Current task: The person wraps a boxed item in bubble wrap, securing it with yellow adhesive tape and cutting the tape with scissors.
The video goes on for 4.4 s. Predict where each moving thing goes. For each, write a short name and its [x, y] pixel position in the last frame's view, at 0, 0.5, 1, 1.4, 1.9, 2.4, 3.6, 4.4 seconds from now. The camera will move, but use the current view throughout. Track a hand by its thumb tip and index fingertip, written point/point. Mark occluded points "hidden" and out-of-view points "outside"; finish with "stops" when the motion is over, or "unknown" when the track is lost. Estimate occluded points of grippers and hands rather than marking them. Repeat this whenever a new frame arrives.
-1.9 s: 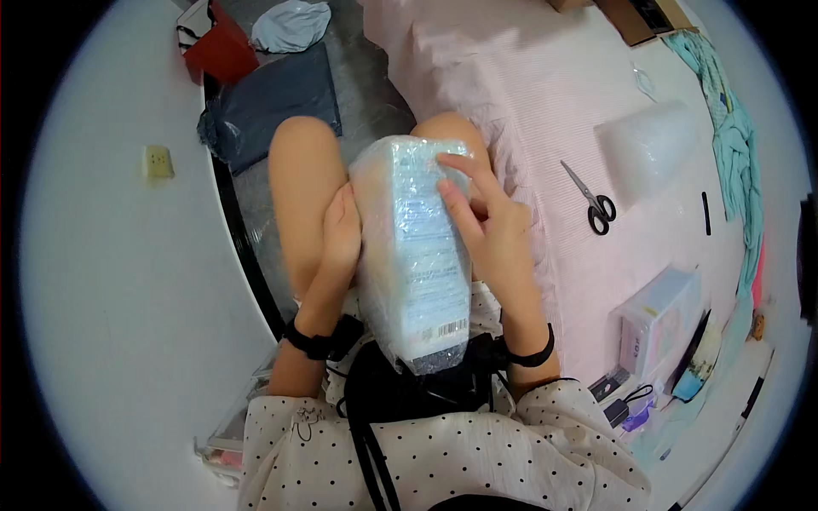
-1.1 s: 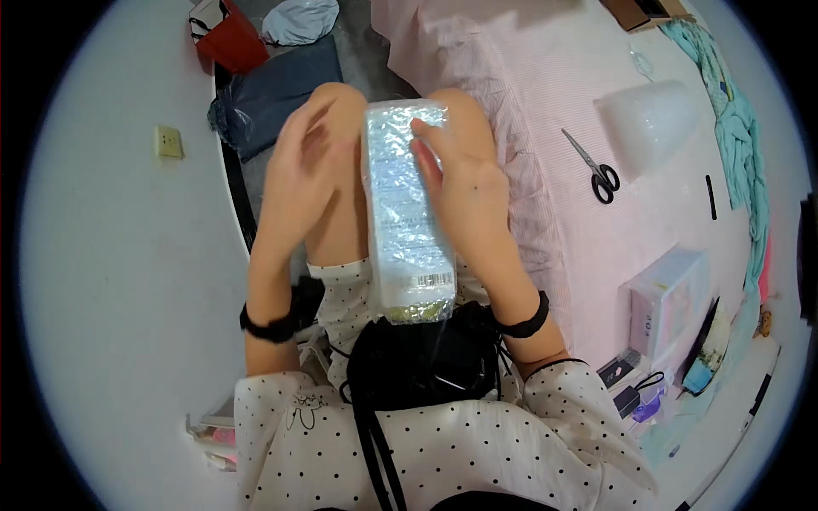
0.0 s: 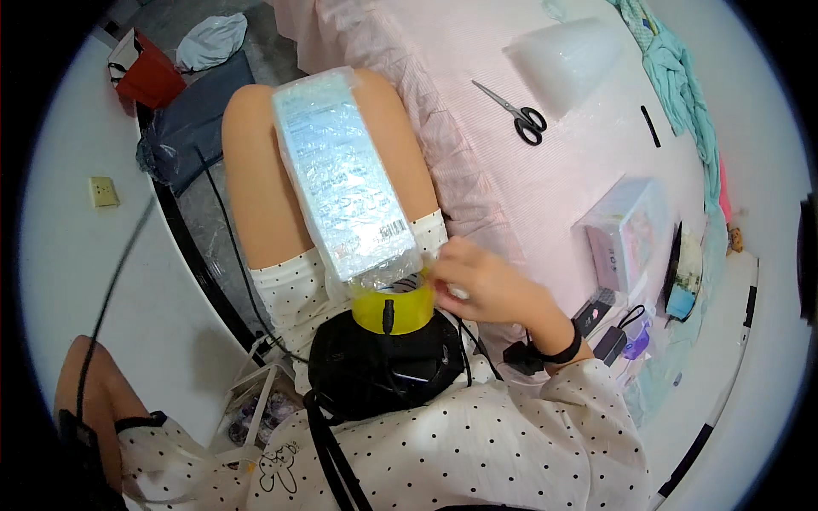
yellow tape roll: [392, 304] [402, 295] [526, 233] [338, 69] [303, 60] [306, 61] [300, 67] [289, 62]
right hand: [444, 312]/[435, 271] [440, 326]/[423, 283] [532, 267]/[522, 172] [399, 131]/[395, 67] [385, 121]/[370, 72] [384, 94]/[372, 56] [367, 97]/[353, 52] [349, 84]/[331, 50]

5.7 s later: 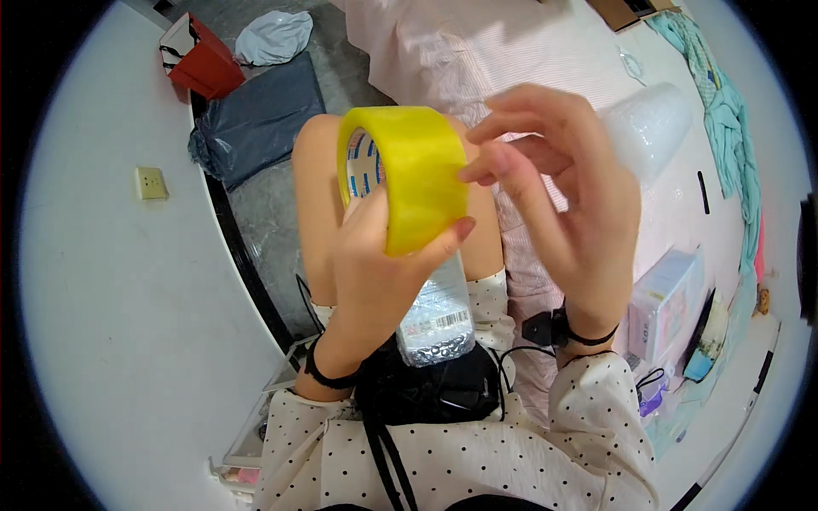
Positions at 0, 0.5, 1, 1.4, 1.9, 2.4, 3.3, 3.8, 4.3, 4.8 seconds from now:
yellow tape roll: [403, 176] [409, 184] [408, 177] [407, 172] [405, 169] [402, 168] [440, 152] [407, 219] [418, 318] [469, 314]
left hand: [464, 225]/[423, 192] [479, 234]/[432, 214] [471, 233]/[435, 202] [473, 225]/[428, 199] [468, 224]/[427, 187] [466, 220]/[426, 185] [451, 230]/[428, 182] [423, 287]/[379, 251] [352, 354]/[374, 297] [355, 172]/[346, 146]
right hand: [487, 173]/[486, 122] [465, 183]/[471, 165] [468, 204]/[470, 174] [459, 194]/[455, 158] [441, 169]/[437, 141] [430, 152]/[429, 130] [488, 64]/[487, 59] [637, 138]/[638, 123] [678, 392]/[700, 354] [700, 295]/[717, 282]

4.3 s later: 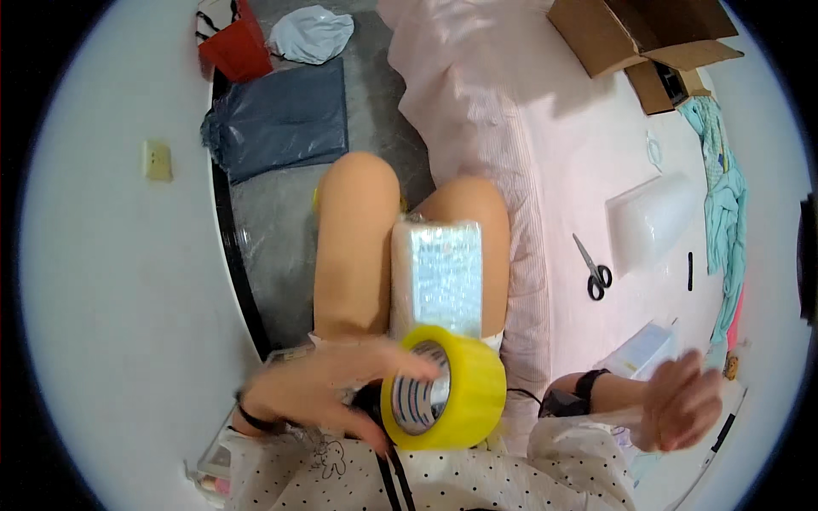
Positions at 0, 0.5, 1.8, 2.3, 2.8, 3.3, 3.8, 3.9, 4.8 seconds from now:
yellow tape roll: [444, 388] [484, 404] [440, 359] [497, 310] [473, 273] [457, 235] [380, 240] [384, 239] [444, 354]
small bubble wrap piece: hidden [357, 184] [594, 124] [547, 152] [554, 152] stops
left hand: [383, 416]/[400, 361] [358, 197]/[352, 168] [573, 148]/[597, 117] [540, 130]/[555, 119] [524, 294]/[521, 201] [507, 276]/[476, 239] [394, 277]/[385, 265] [391, 286]/[383, 274] [589, 304]/[590, 270]
right hand: [644, 460]/[663, 434] [671, 395]/[687, 384] [627, 425]/[653, 418] [661, 321]/[672, 315] [643, 198]/[639, 197] [697, 226]/[690, 218] [621, 188]/[615, 183] [634, 209]/[627, 203] [615, 286]/[622, 277]

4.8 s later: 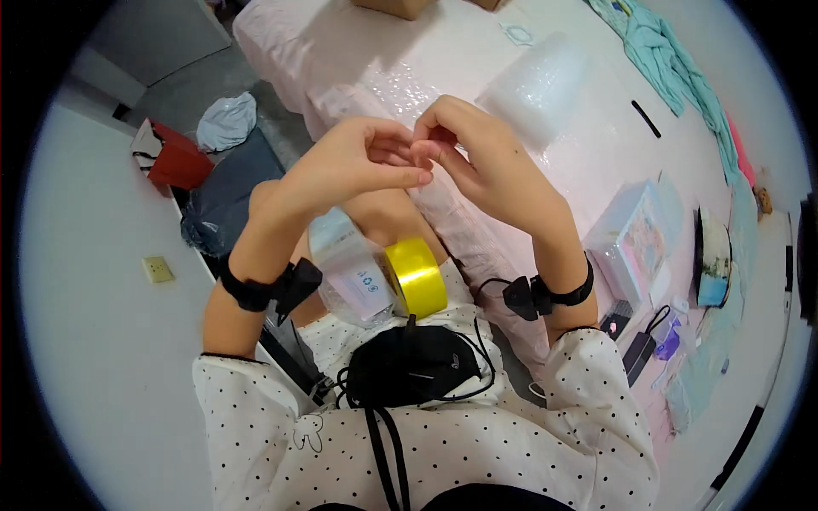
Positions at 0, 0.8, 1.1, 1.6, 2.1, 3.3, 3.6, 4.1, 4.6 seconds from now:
black-handled scissors: hidden [504, 168] [488, 274] [459, 283] [459, 293] [443, 311] [443, 314] stops
clear tape strip: hidden [426, 220] [419, 249] [413, 267] [420, 272] [405, 293] [409, 293] [408, 296] [403, 298]
left hand: [423, 180]/[428, 156] [397, 221]/[398, 209] [398, 245]/[393, 235] [386, 266]/[389, 252] [389, 266]/[391, 254] [381, 281]/[383, 268] stops
right hand: [422, 150]/[431, 139] [524, 186]/[527, 175] [509, 299]/[509, 264] [482, 306]/[484, 275] [480, 311]/[481, 286] [459, 342]/[474, 313] [454, 347]/[469, 318] [452, 345]/[464, 323] [445, 351]/[465, 327]

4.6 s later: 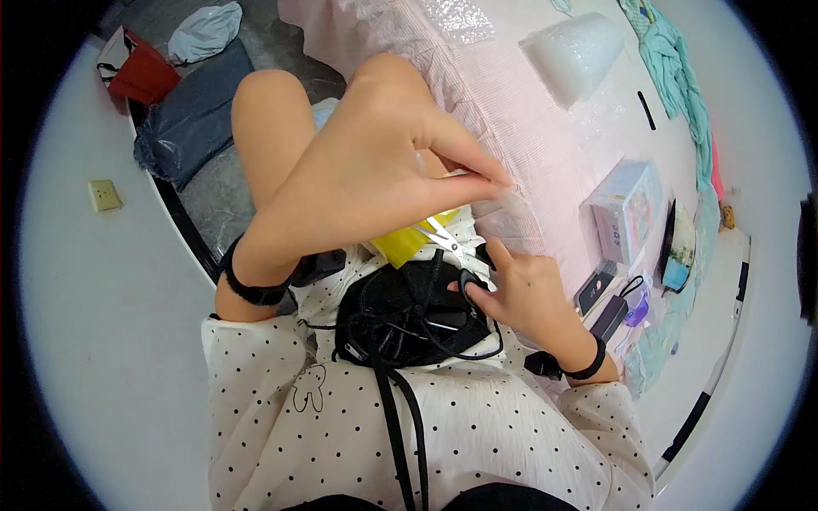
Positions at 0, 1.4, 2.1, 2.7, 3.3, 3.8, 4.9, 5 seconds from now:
black-handled scissors: [459, 250] [452, 249] [451, 246] [446, 242] [447, 240] [471, 251] [441, 235] [441, 235]
clear tape strip: [504, 207] [498, 217] [492, 203] [487, 192] [482, 186] [481, 192] [485, 179] [485, 178]
left hand: [476, 188]/[485, 174] [489, 197]/[499, 184] [481, 184]/[490, 171] [477, 171]/[486, 162] [467, 165]/[478, 153] [464, 172]/[474, 158] [471, 159]/[476, 147] [472, 155]/[476, 143]
right hand: [468, 287]/[493, 260] [459, 287]/[487, 258] [464, 282]/[484, 255] [465, 279]/[483, 252] [463, 280]/[485, 257] [471, 290]/[501, 255] [462, 274]/[483, 246] [461, 274]/[482, 246]

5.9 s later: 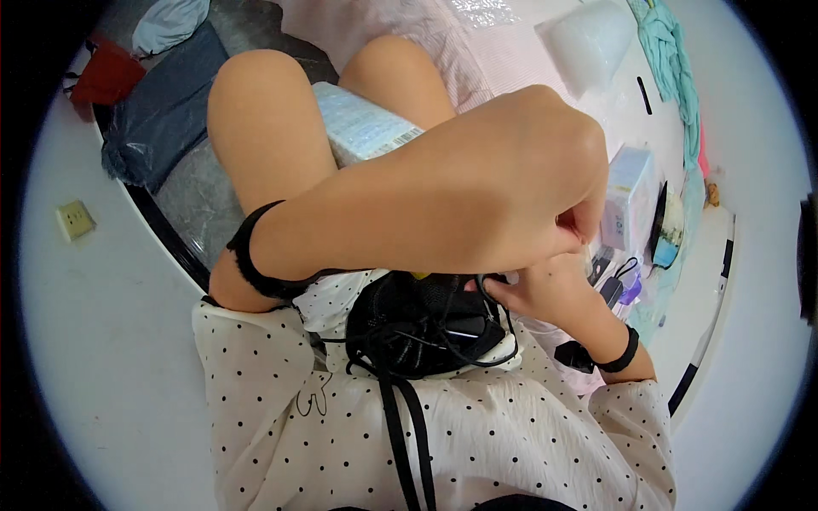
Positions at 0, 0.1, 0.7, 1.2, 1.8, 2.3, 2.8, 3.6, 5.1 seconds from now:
black-handled scissors: [488, 284] [490, 285] [489, 290] [493, 299] [477, 290] [477, 287] [492, 266] outside outside
clear tape strip: hidden hidden [589, 252] [594, 265] [599, 277] [606, 275] outside outside [505, 77]
left hand: [547, 234]/[546, 225] [556, 237]/[560, 228] [565, 230]/[570, 217] [572, 240]/[575, 226] [571, 247]/[581, 242] [590, 257]/[593, 243] [510, 63]/outside [471, 36]/outside [530, 80]/[512, 66]
right hand: [498, 277]/[490, 266] [499, 277]/[492, 264] [489, 293]/[504, 248] [481, 307]/[518, 258] [470, 296]/[504, 256] [469, 292]/[495, 252] [512, 309]/[528, 258] [510, 2]/outside outside

